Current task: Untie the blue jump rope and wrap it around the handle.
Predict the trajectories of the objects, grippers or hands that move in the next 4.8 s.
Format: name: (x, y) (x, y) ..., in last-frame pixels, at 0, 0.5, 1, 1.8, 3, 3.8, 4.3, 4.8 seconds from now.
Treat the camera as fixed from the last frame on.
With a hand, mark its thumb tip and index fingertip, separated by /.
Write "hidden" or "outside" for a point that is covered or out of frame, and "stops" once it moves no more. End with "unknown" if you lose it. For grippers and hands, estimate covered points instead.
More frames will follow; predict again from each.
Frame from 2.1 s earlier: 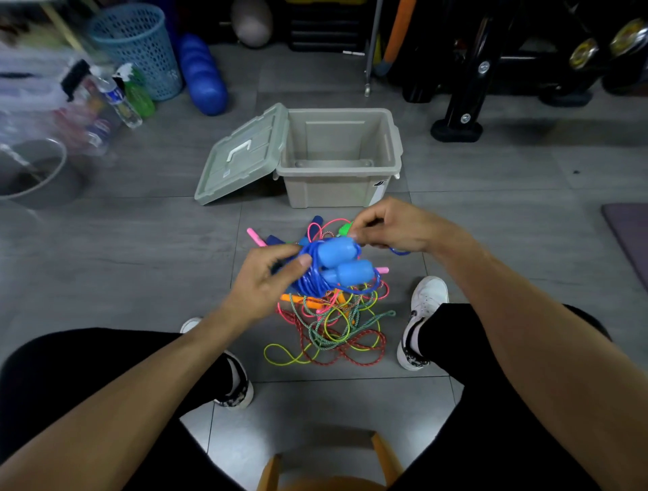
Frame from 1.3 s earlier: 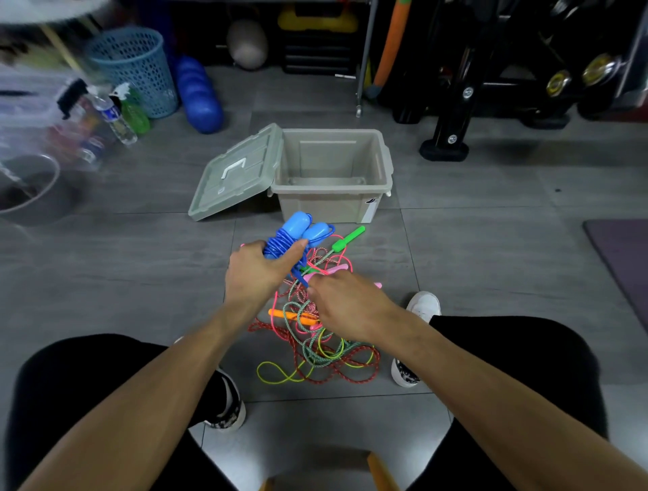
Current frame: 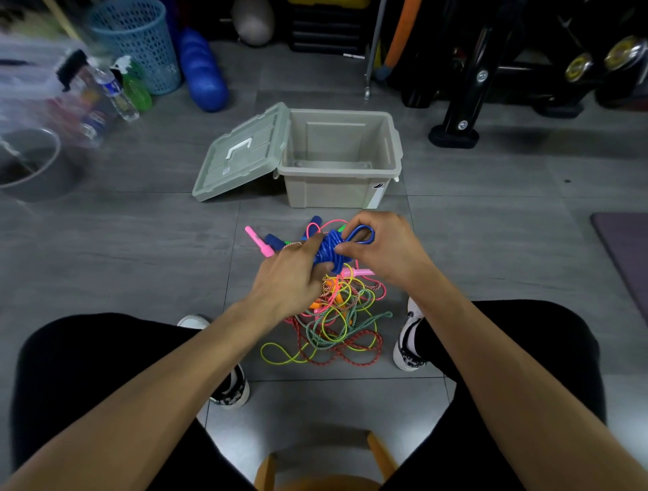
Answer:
blue jump rope with light blue handles: (332, 249) (313, 237) (301, 230) (331, 230) (321, 251) stops
left hand: (331, 262)/(327, 236) (332, 263)/(310, 215) (306, 252)/(290, 217) (325, 225)/(327, 213) (313, 240)/(320, 235) (308, 231)/(320, 226) (304, 240)/(317, 233) (311, 237)/(323, 225)
right hand: (337, 246)/(343, 240) (346, 243)/(350, 245) (333, 256)/(338, 260) (347, 210)/(351, 202) (337, 237)/(341, 239) (331, 235)/(322, 215) (337, 236)/(327, 223) (335, 236)/(325, 238)

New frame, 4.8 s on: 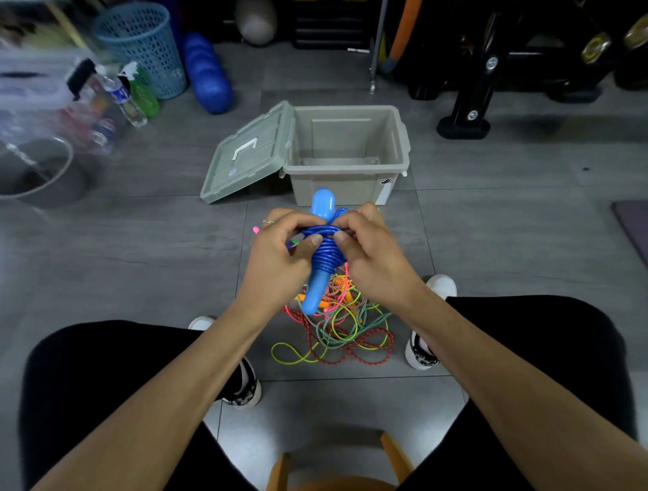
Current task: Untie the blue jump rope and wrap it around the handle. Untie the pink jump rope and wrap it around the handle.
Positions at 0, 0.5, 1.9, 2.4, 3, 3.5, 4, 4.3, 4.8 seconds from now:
blue jump rope with light blue handles: (325, 250) (329, 250) (320, 231) (320, 234) (319, 247) (305, 257) (298, 262) (282, 271) (241, 283)
left hand: (315, 236)/(327, 223) (313, 233)/(324, 227) (310, 236)/(322, 220) (305, 228)/(294, 207) (318, 230)/(323, 230) (311, 225)/(306, 243) (298, 234)/(302, 247) (278, 255)/(274, 259) (238, 268)/(235, 276)
right hand: (340, 234)/(330, 236) (339, 227)/(327, 228) (329, 239)/(329, 235) (345, 235)/(341, 240) (321, 238)/(339, 244) (321, 249)/(336, 268) (322, 260)/(341, 270) (310, 265)/(318, 269) (289, 270)/(292, 273)

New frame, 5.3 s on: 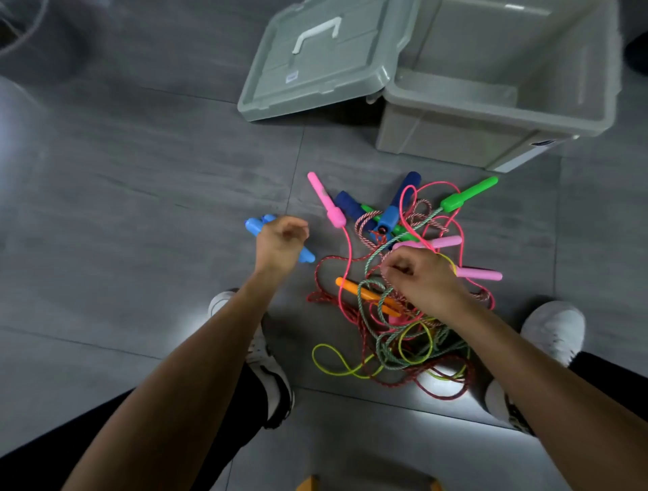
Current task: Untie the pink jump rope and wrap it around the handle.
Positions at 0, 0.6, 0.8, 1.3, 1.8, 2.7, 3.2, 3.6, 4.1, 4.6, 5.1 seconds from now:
pink jump rope with pink handles: (331, 208) (339, 219) (360, 240) outside hidden hidden hidden hidden hidden hidden hidden
left hand: (303, 237)/(308, 231) (319, 219)/(319, 209) (335, 233)/(334, 215) (406, 465)/(375, 436) (416, 331)/(416, 359) outside (488, 347)/(504, 389) (576, 440)/(602, 349) (584, 364)/outside (541, 434)/(549, 369) outside
right hand: (385, 268)/(381, 271) (402, 257)/(397, 258) (410, 266)/(404, 257) (472, 399)/(464, 421) outside outside outside outside (627, 456)/(599, 483) outside outside

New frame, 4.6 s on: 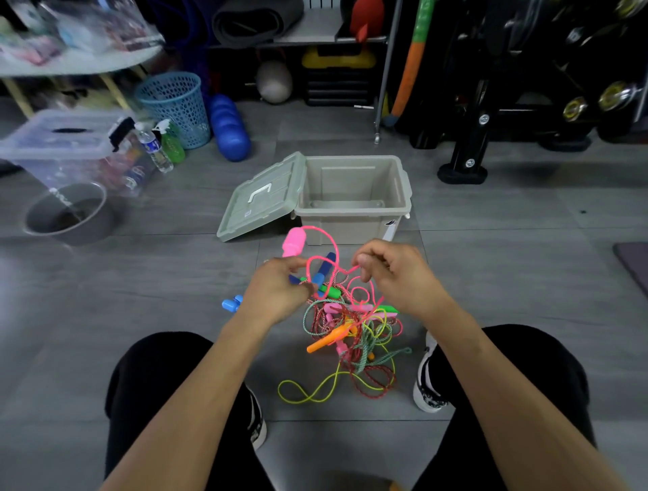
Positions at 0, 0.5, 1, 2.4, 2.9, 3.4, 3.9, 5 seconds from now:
pink jump rope with pink handles: (294, 245) (322, 242) (270, 219) (311, 244) (280, 224) (321, 256) (285, 261) (308, 248)
left hand: (313, 286)/(315, 269) (335, 275)/(338, 274) (293, 242)/(299, 239) (328, 287)/(330, 270) (298, 252)/(304, 254) (336, 285)/(337, 286) (295, 287)/(291, 292) (328, 289)/(330, 274)
right hand: (362, 256)/(353, 266) (352, 258)/(343, 262) (359, 298)/(357, 311) (354, 262)/(346, 268) (363, 297)/(358, 308) (350, 270)/(342, 276) (368, 280)/(361, 292) (364, 262)/(352, 271)

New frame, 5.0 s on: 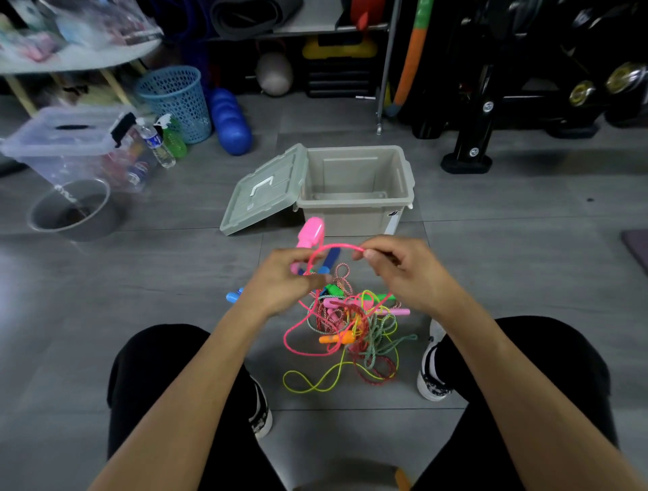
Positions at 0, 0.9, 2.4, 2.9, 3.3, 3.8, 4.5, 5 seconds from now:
pink jump rope with pink handles: (310, 237) (303, 246) (333, 235) (276, 243) (323, 240) (279, 233) (300, 215) (284, 256)
left hand: (331, 278)/(332, 262) (321, 281)/(321, 268) (343, 267)/(350, 265) (287, 274)/(297, 276) (333, 277)/(337, 268) (295, 254)/(299, 258) (309, 251)/(314, 250) (289, 287)/(295, 287)
right hand: (366, 249)/(353, 259) (367, 255)/(356, 265) (360, 261)/(358, 276) (376, 256)/(367, 267) (356, 259)/(348, 269) (366, 271)/(360, 284) (352, 289)/(352, 300) (369, 238)/(357, 246)

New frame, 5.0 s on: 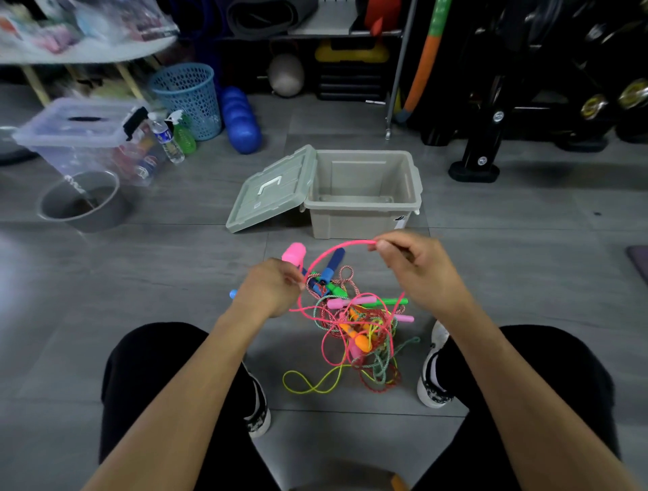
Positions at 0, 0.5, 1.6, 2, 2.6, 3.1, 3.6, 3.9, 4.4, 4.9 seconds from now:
pink jump rope with pink handles: (294, 255) (315, 219) (286, 226) (329, 239) (278, 204) (335, 243) (283, 209) (304, 256) (329, 236) (340, 264)
left hand: (297, 286)/(302, 286) (321, 242)/(329, 247) (301, 247)/(307, 252) (337, 279)/(344, 265) (294, 230)/(305, 237) (334, 285)/(345, 270) (298, 239)/(304, 243) (310, 291)/(321, 280) (335, 266)/(340, 263) (336, 268)/(329, 228)
right hand: (380, 240)/(368, 248) (363, 281)/(361, 294) (376, 274)/(372, 287) (363, 251)/(353, 255) (369, 289)/(370, 303) (354, 275)/(351, 286) (367, 289)/(377, 298) (365, 276)/(360, 280) (350, 303)/(354, 280) (367, 266)/(365, 268)

